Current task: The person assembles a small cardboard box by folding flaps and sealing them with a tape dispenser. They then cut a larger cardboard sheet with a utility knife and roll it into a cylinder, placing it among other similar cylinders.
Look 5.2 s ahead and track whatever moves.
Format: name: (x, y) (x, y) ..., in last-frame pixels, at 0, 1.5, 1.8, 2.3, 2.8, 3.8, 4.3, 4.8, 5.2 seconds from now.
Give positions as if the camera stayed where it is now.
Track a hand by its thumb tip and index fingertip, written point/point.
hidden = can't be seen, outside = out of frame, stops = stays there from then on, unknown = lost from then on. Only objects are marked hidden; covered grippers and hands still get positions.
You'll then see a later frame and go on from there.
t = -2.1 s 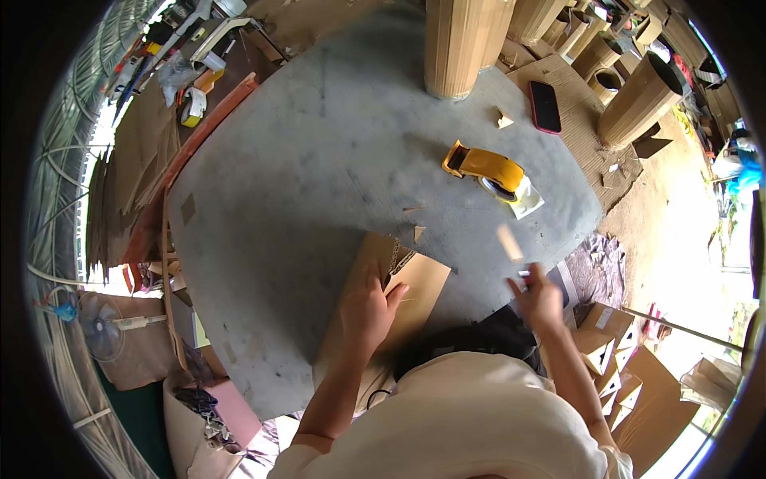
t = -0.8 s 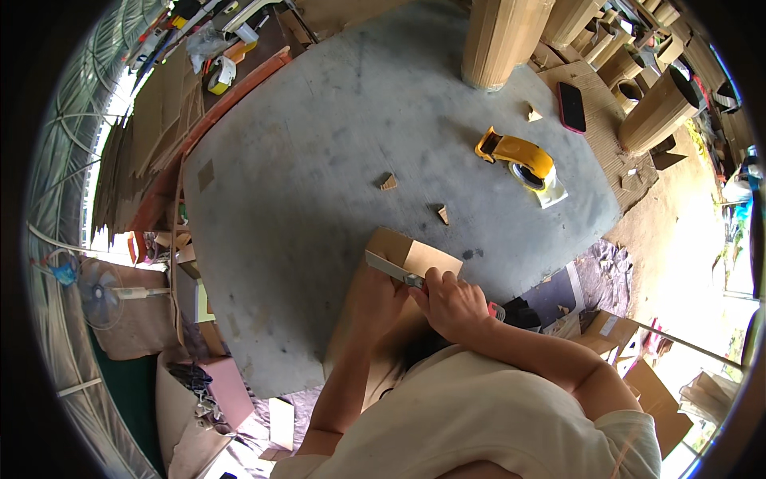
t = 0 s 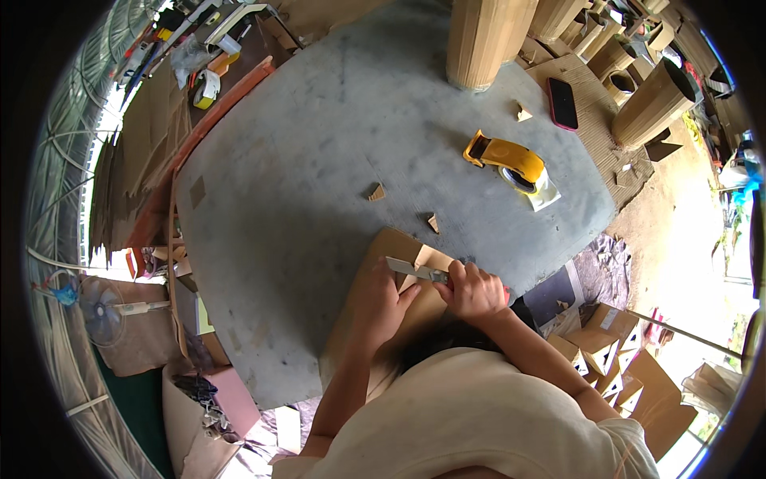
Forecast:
triangular cardboard box: (389, 305) (354, 305) (389, 303) (393, 304) (402, 302) (322, 296) (355, 251) (359, 251) (353, 258)
red and black utility knife: (437, 275) (443, 284) (429, 241) (410, 272) (461, 249) (532, 212) stops
left hand: (415, 286)/(398, 260) (330, 249)/(337, 250) (416, 280)/(394, 259) (409, 281)/(394, 252) (406, 286)/(384, 255) (319, 391)/(290, 351) (311, 336)/(293, 320) (314, 332)/(287, 313) (311, 339)/(294, 323)
right hand: (438, 284)/(458, 280) (418, 287)/(433, 291) (427, 245)/(442, 236) (411, 281)/(432, 277) (555, 247)/(559, 251) (396, 365)/(391, 302) (407, 286)/(419, 227) (424, 264)/(420, 228) (419, 247)/(418, 226)

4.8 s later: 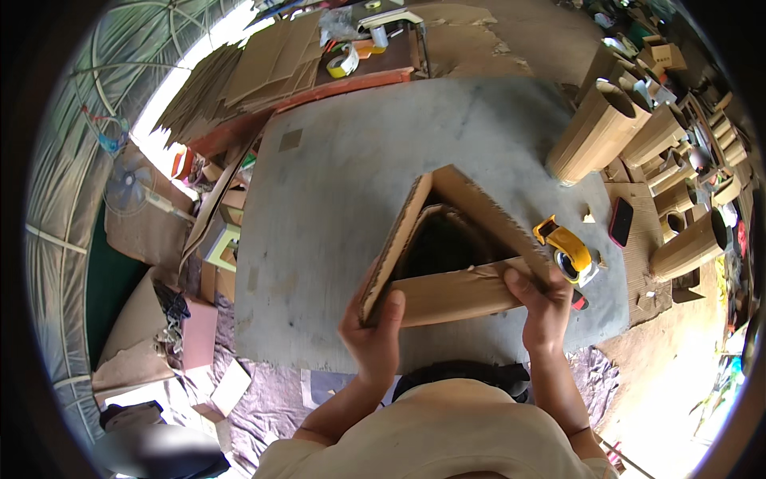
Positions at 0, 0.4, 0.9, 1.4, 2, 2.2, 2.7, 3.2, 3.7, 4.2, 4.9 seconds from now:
triangular cardboard box: (449, 254) (439, 258) (432, 258) (425, 272) (419, 293) (416, 285) (406, 309) (404, 286) (404, 284) (404, 284) (417, 274)
yellow tape dispenser: (565, 248) (565, 248) (565, 248) (565, 248) (565, 248) (565, 248) (565, 248) (559, 240) (516, 190) (476, 230) (479, 285)
left hand: (396, 293)/(377, 269) (385, 299)/(373, 281) (373, 252)/(396, 254) (429, 262)/(411, 256) (471, 198)/(464, 166) (460, 187)/(452, 171) (423, 183)/(412, 184) (415, 173)/(415, 160) (387, 118)/(442, 169) (423, 149)/(432, 162) (416, 214)/(416, 211)
right hand: (508, 278)/(515, 252) (508, 265)/(513, 251) (508, 263)/(512, 241) (502, 282)/(507, 244) (493, 266)/(494, 280) (482, 247)/(488, 256) (439, 248)/(442, 252) (564, 253)/(567, 223) (539, 229)/(562, 134) (518, 278)/(517, 189) (516, 318)/(500, 256)

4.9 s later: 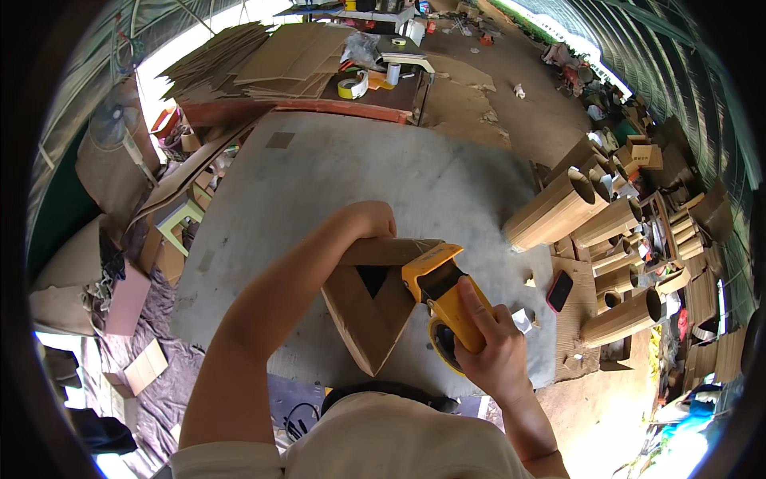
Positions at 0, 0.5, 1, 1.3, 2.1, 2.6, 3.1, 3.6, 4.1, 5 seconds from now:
triangular cardboard box: (375, 293) (372, 299) (364, 305) (364, 307) (321, 310) (326, 324) (326, 324) (335, 338) (367, 363) (356, 371)
yellow tape dispenser: (448, 299) (448, 305) (426, 357) (414, 357) (491, 346) (409, 356) (366, 365) (375, 372) (360, 405) (344, 378)
left hand: (387, 240)/(387, 238) (439, 239)/(394, 250) (422, 262)/(376, 258) (417, 259)/(376, 257) (329, 219)/(291, 226) (419, 267)/(414, 278) (397, 245)/(395, 247) (428, 281)/(395, 258) (406, 301)/(382, 275) (416, 278)/(372, 253)
right hand: (466, 339)/(465, 281) (460, 342)/(468, 279) (428, 381)/(437, 338) (425, 379)/(414, 338) (493, 358)/(494, 319) (403, 393)/(449, 354) (361, 413)/(384, 374) (372, 404)/(394, 366) (344, 424)/(362, 400) (341, 381)/(344, 369)

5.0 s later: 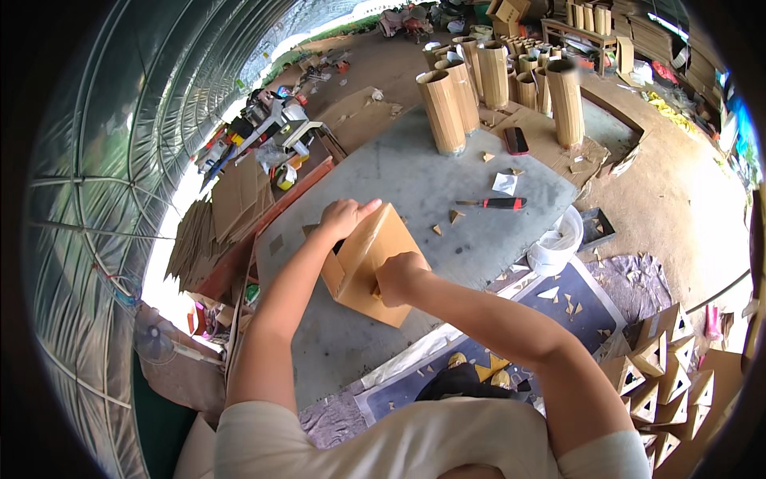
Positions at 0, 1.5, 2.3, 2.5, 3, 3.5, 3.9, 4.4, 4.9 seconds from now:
triangular cardboard box: (371, 263) (357, 265) (324, 268) (322, 275) (329, 278) (337, 279) (332, 279) (334, 276) (337, 264)
yellow tape dispenser: (383, 287) (275, 287) (310, 257) (315, 254) (345, 251) (376, 281) (356, 282) (333, 270) (374, 251)
left hand: (373, 203)/(353, 222) (367, 220)/(373, 220) (363, 207)/(365, 219) (355, 216)/(357, 223) (358, 220)/(359, 226) (358, 224)/(359, 229) (348, 221)/(350, 227) (349, 217)/(351, 224) (268, 206)/(284, 198)
right hand: (399, 305)/(398, 300) (341, 337)/(335, 294) (374, 278)/(354, 232) (372, 280)/(349, 234) (392, 290)/(363, 245) (417, 328)/(391, 284) (398, 313)/(372, 285) (366, 283)/(360, 275) (395, 281)/(387, 249)

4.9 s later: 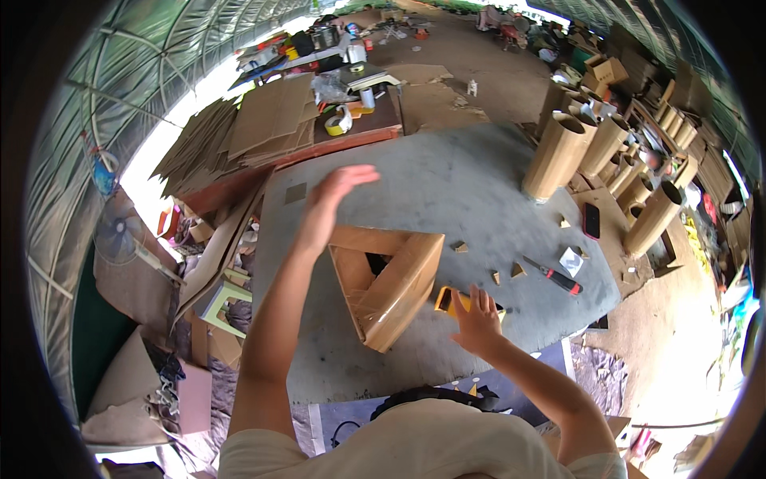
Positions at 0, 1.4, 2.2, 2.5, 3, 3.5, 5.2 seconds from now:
triangular cardboard box: (383, 278) (412, 348) (395, 349) stops
yellow tape dispenser: (461, 304) (480, 269) stops
white shipping label: (571, 261) (571, 261) (509, 281) (486, 306) (493, 322) (486, 320) (544, 286)
left hand: (346, 181)/(366, 177) (418, 315)/(403, 293) (455, 294)/(446, 283) (451, 306)/(465, 305) (467, 312)/(482, 315) (462, 307)/(461, 307) (500, 289)/(502, 287)
right hand: (445, 326)/(453, 288) (495, 292)/(490, 279) (517, 272)/(513, 263) (499, 294)/(499, 290) (514, 332)/(516, 330) (501, 316)/(497, 305) (547, 302)/(544, 299)

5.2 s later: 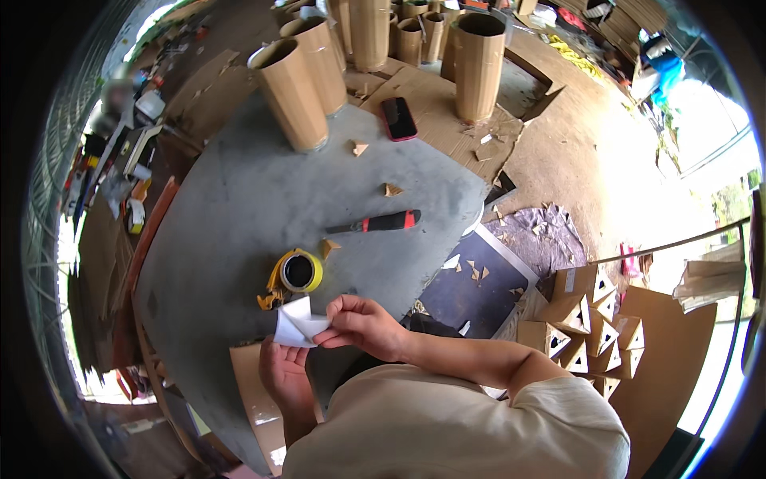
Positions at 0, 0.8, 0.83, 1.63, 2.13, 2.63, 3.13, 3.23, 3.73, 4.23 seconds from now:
triangular cardboard box: (261, 401) (261, 401) (261, 401) (274, 402) (282, 391) (285, 381) (286, 378) (284, 378) (275, 385) (277, 387)
white shipping label: (296, 326) (364, 313) (361, 320) (334, 414) (286, 409) (281, 403) (274, 400) (279, 399) (269, 408) (266, 403)
left hand: (270, 342)/(279, 329) (342, 316)/(315, 289) (345, 318)/(318, 290) (327, 442)/(305, 437) (272, 414)/(268, 421) (269, 407)/(243, 404) (268, 398)/(254, 406) (265, 395)/(253, 406) (234, 415)/(238, 397) (260, 413)/(239, 395)
right hand: (331, 318)/(328, 315) (476, 217)/(473, 217) (461, 224)/(456, 222) (330, 416)/(331, 409) (294, 407)/(295, 398) (290, 401)/(305, 385) (288, 380)/(292, 390) (299, 374)/(300, 382) (226, 406)/(222, 373) (259, 371)/(266, 339)

